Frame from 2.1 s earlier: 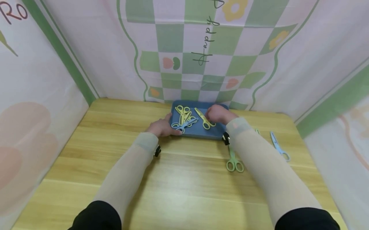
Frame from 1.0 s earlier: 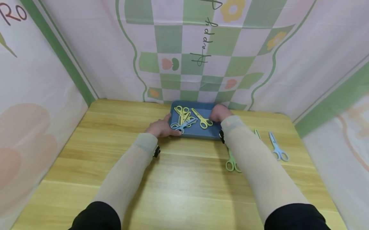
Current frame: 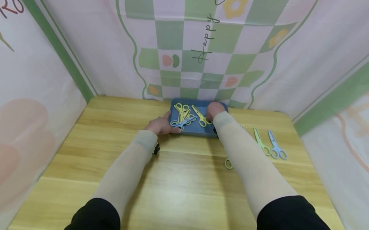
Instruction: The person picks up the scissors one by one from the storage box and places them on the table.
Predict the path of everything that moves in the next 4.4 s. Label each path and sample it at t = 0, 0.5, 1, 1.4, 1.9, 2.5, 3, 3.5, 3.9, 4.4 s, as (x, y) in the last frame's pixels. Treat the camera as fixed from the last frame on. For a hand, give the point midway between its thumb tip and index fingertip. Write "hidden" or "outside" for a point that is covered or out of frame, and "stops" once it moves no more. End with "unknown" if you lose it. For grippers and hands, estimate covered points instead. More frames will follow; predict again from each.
yellow scissors: (201, 117) (201, 118) (201, 118) (202, 118) (202, 119) (204, 118) (206, 119) (209, 116) (215, 118) (219, 126)
right hand: (218, 118) (217, 118) (218, 118) (218, 118) (219, 119) (221, 118) (223, 119) (230, 116) (237, 120) (240, 132)

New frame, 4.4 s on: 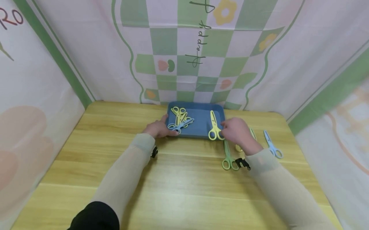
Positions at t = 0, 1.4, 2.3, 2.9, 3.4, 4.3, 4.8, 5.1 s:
yellow scissors: (214, 127) (208, 158) stops
right hand: (235, 133) (224, 160) (222, 158) (225, 160) (225, 157) (199, 119) (189, 124) (190, 126)

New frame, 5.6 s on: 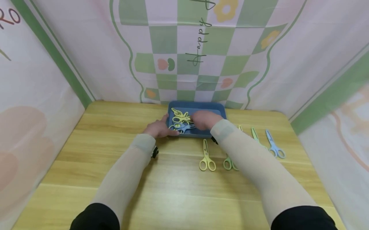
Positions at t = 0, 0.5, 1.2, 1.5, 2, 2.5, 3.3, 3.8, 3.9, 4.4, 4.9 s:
blue scissors: (186, 127) (187, 126) (194, 123) (194, 126) (210, 128) stops
yellow scissors: (180, 122) (180, 122) (180, 122) (180, 122) (180, 122) (180, 122) (180, 122) (180, 122) (180, 122) (173, 125) (172, 126)
yellow scissors: (183, 118) (186, 115) (198, 112) (198, 112) (196, 114) (203, 115) stops
right hand: (201, 122) (196, 125) (205, 119) (205, 124) (207, 118) (215, 111) (199, 119) (192, 125) (192, 125) (190, 127) (190, 128)

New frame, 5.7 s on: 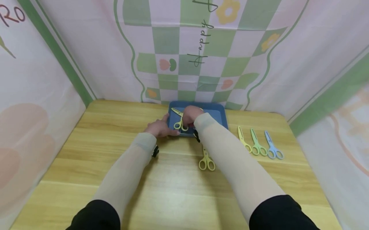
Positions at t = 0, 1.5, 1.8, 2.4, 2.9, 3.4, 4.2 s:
yellow scissors: (181, 123) (192, 140) (192, 152) (188, 158) (186, 157) stops
right hand: (196, 125) (211, 148) (210, 160) (206, 163) (202, 160) (200, 160) (226, 120)

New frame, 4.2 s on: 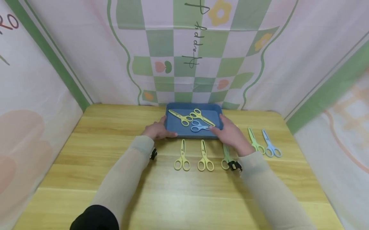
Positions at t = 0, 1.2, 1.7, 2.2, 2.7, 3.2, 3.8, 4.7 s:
left hand: (178, 124) (178, 124) (178, 124) (182, 120) (195, 115) (200, 115) (202, 117) (203, 118)

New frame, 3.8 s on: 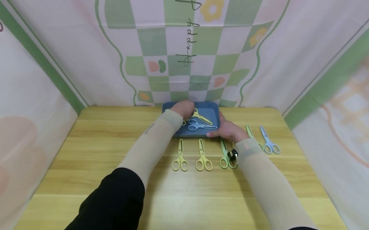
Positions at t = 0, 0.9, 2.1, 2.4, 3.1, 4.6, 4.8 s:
blue scissors: (200, 126) (200, 126) (193, 123) (189, 121) (183, 111) (145, 130) (143, 137)
left hand: (198, 116) (200, 117) (193, 113) (188, 112) (176, 109) (138, 134) (135, 141)

